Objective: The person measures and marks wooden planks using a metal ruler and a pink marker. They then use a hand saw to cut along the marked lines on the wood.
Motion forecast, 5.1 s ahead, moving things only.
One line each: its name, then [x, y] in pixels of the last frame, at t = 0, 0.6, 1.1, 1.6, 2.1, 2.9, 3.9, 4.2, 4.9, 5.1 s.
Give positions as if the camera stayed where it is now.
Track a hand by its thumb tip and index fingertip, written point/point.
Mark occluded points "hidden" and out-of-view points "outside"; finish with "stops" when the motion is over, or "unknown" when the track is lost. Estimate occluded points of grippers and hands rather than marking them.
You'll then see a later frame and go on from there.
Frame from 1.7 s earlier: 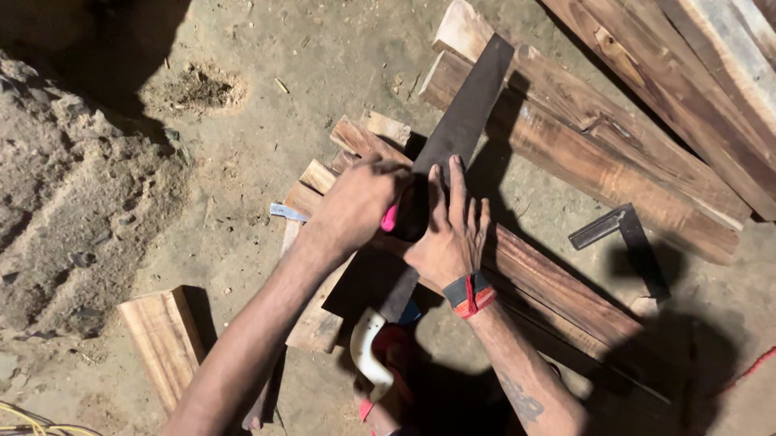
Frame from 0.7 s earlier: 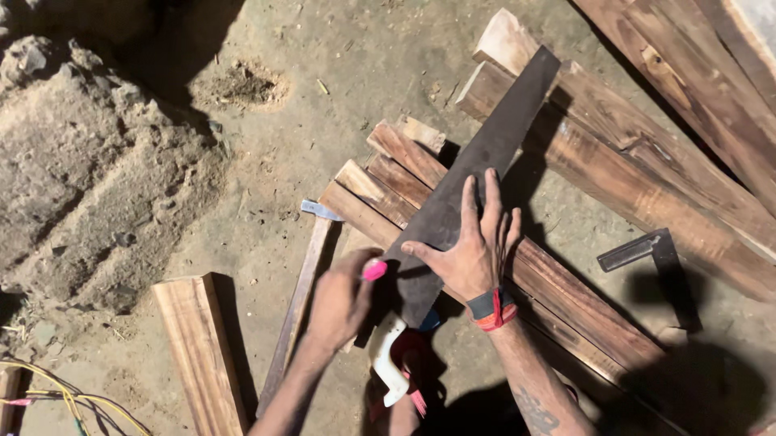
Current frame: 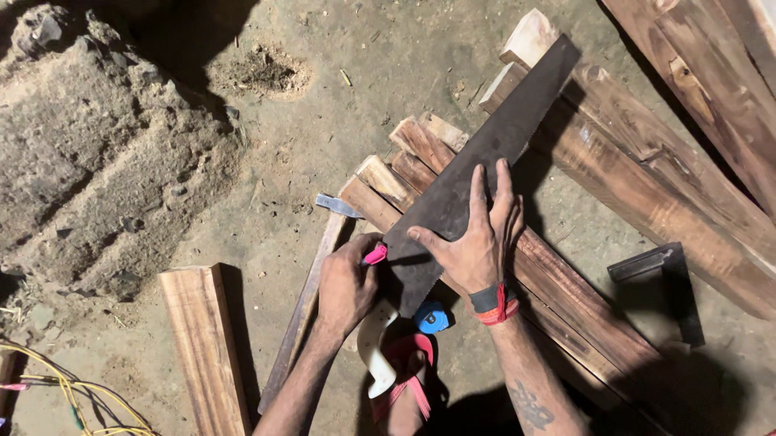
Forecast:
pink marker pen: [375, 256] [372, 256] [372, 255] [371, 254] [370, 254] [298, 258] [378, 243] [393, 213] [369, 270] [343, 286]
left hand: [369, 263]/[378, 237] [371, 261]/[378, 236] [371, 258]/[377, 236] [371, 256]/[378, 236] [373, 255]/[378, 237] [345, 219]/[341, 210] [398, 229]/[398, 224] [411, 199]/[419, 187] [391, 235]/[400, 238] [355, 266]/[351, 268]

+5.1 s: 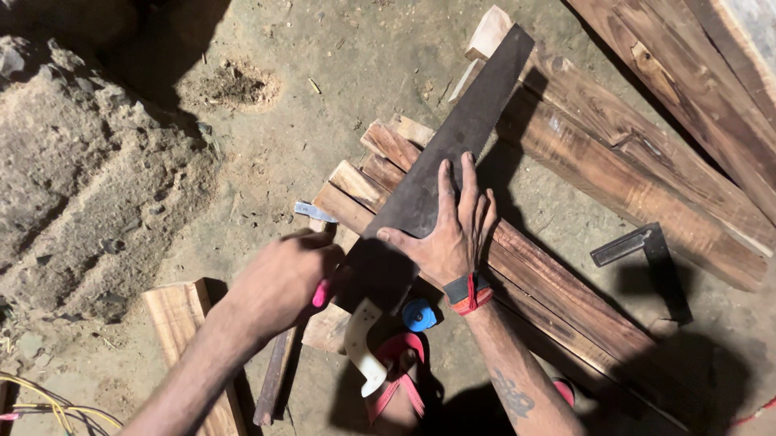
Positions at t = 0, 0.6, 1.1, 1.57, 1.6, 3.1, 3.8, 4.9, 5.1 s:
pink marker pen: [323, 291] [341, 247] [339, 241] [340, 239] [340, 239] [338, 240] [337, 238] [365, 194] [393, 162]
left hand: [333, 270]/[330, 272] [341, 260]/[345, 236] [338, 257]/[341, 231] [337, 256]/[341, 228] [337, 256]/[341, 228] [337, 254]/[341, 230] [334, 252]/[339, 233] [386, 177]/[384, 164] [405, 154]/[411, 137]
right hand: [380, 236]/[449, 160] [375, 230]/[442, 154] stops

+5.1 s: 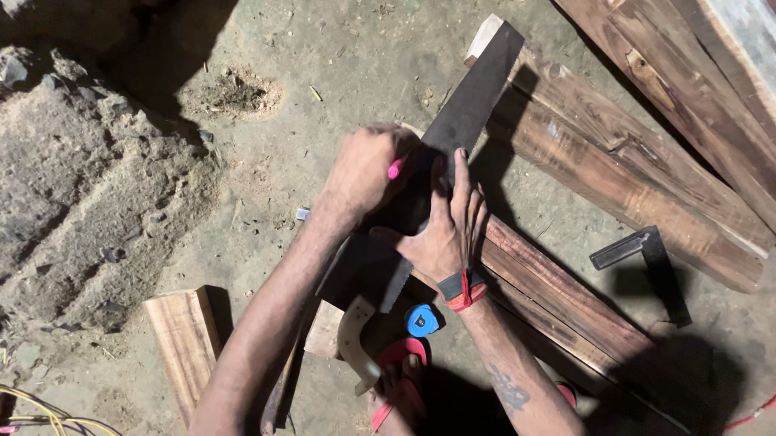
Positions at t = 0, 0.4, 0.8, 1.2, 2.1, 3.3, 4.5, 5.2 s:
hand saw with white handle: [426, 185] [420, 187] [420, 188] [421, 189] [401, 217] [287, 254] [343, 248] [343, 248]
pink marker pen: [395, 168] [339, 254] [344, 210] [375, 199] [263, 288] [220, 376] [454, 366] [492, 342]
left hand: [408, 161]/[414, 143] [352, 229]/[367, 211] [367, 192]/[377, 175] [384, 186]/[395, 169] [298, 288]/[308, 288] [254, 344]/[289, 321] [502, 334]/[497, 326] [519, 320]/[515, 313]
right hand: [373, 233]/[439, 157] [374, 233]/[442, 155] [373, 234]/[441, 156] [375, 233]/[442, 156] [405, 237]/[466, 165] [600, 352]/[649, 323] [603, 347]/[651, 318] [597, 345]/[643, 316]

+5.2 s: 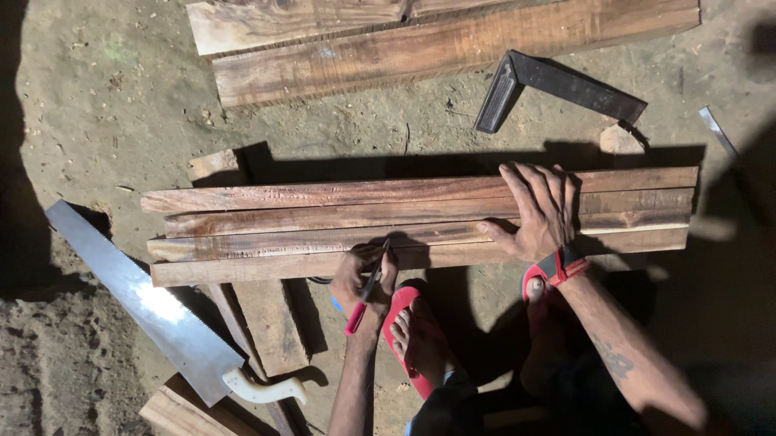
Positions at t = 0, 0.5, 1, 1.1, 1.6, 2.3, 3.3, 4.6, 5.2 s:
pink marker pen: [366, 292] [366, 292] [366, 292] [367, 292] [367, 291] [367, 296] [369, 291] [382, 297] [386, 298]
left hand: [386, 255]/[376, 251] [385, 253]/[375, 252] [385, 253]/[375, 255] [385, 254]/[375, 254] [385, 251]/[375, 252] [387, 255]/[379, 253] [390, 256]/[381, 252] [399, 260]/[391, 252] [403, 262]/[398, 252]

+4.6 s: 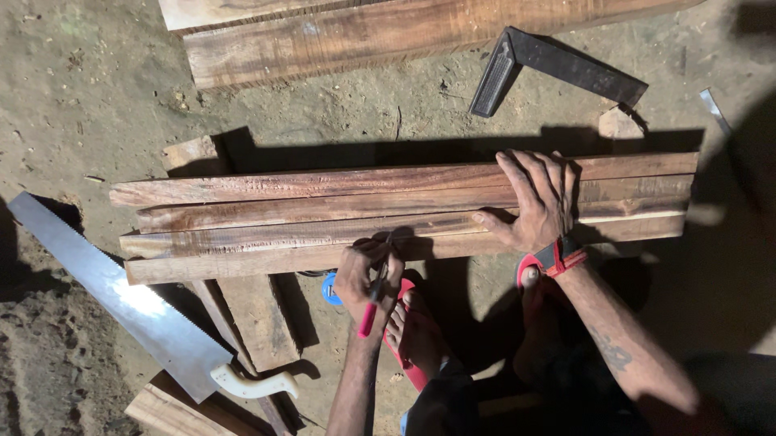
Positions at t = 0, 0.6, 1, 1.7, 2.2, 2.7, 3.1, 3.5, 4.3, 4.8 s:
pink marker pen: [375, 293] [378, 294] [359, 310] [354, 307] [356, 309] [354, 307] [355, 307] [357, 306] [360, 312] [365, 311]
left hand: [391, 254]/[383, 246] [396, 256]/[391, 246] [378, 264]/[368, 265] [372, 266]/[363, 264] [373, 266]/[364, 266] [375, 265]/[368, 264] [376, 265]/[370, 266] [377, 266]/[371, 264] [382, 270]/[374, 270] [384, 268]/[377, 266]

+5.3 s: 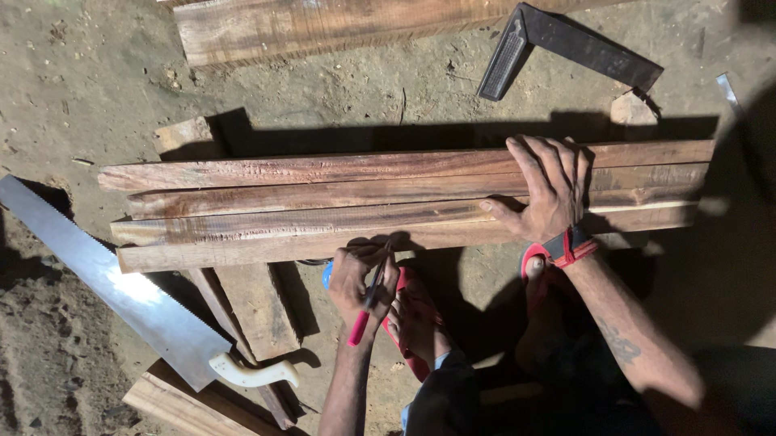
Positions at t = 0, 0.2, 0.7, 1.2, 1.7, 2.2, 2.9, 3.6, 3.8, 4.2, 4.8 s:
pink marker pen: [370, 298] [365, 305] [375, 302] [378, 303] [363, 312] [360, 265] [363, 251] [366, 249] [364, 255] [370, 247] [372, 245]
left hand: [389, 256]/[383, 254] [388, 260]/[381, 258] [393, 257]/[388, 256] [396, 259]/[389, 255] [388, 264]/[377, 266] [380, 224]/[371, 219] [381, 212]/[372, 212] [385, 212]/[376, 208] [385, 214]/[374, 215] [392, 212]/[384, 205] [393, 213]/[386, 203]

